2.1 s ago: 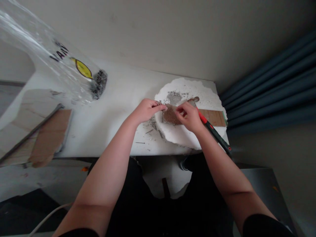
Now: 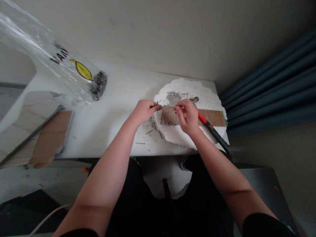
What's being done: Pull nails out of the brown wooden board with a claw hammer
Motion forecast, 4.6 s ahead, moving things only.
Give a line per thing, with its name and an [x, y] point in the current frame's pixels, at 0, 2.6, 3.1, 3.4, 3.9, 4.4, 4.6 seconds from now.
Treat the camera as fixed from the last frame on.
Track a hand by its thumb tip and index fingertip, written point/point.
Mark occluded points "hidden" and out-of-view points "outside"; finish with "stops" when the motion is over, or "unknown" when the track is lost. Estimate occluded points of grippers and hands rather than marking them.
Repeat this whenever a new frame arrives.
thin metal nail: [175, 107] [183, 108] [182, 108] [182, 108] [181, 114] [178, 104] [178, 103]
right hand: [177, 109]/[174, 108] [186, 109]/[184, 110] [185, 110]/[183, 110] [186, 109]/[184, 110] [182, 115]/[183, 119] [197, 118]/[199, 114] [198, 117]/[201, 116]

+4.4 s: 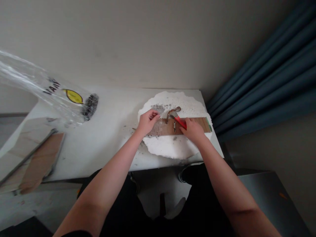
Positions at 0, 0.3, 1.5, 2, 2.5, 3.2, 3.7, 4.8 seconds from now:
claw hammer with red and black handle: [190, 130] [188, 129] [194, 133] [190, 143] [188, 143] [194, 137] [189, 134] [186, 134]
right hand: [182, 127]/[184, 123] [183, 126]/[185, 125] [190, 131]/[189, 125] [184, 141]/[185, 137] [183, 145]/[183, 138] [189, 137]/[188, 138] [184, 133]/[181, 120] [181, 134]/[178, 121]

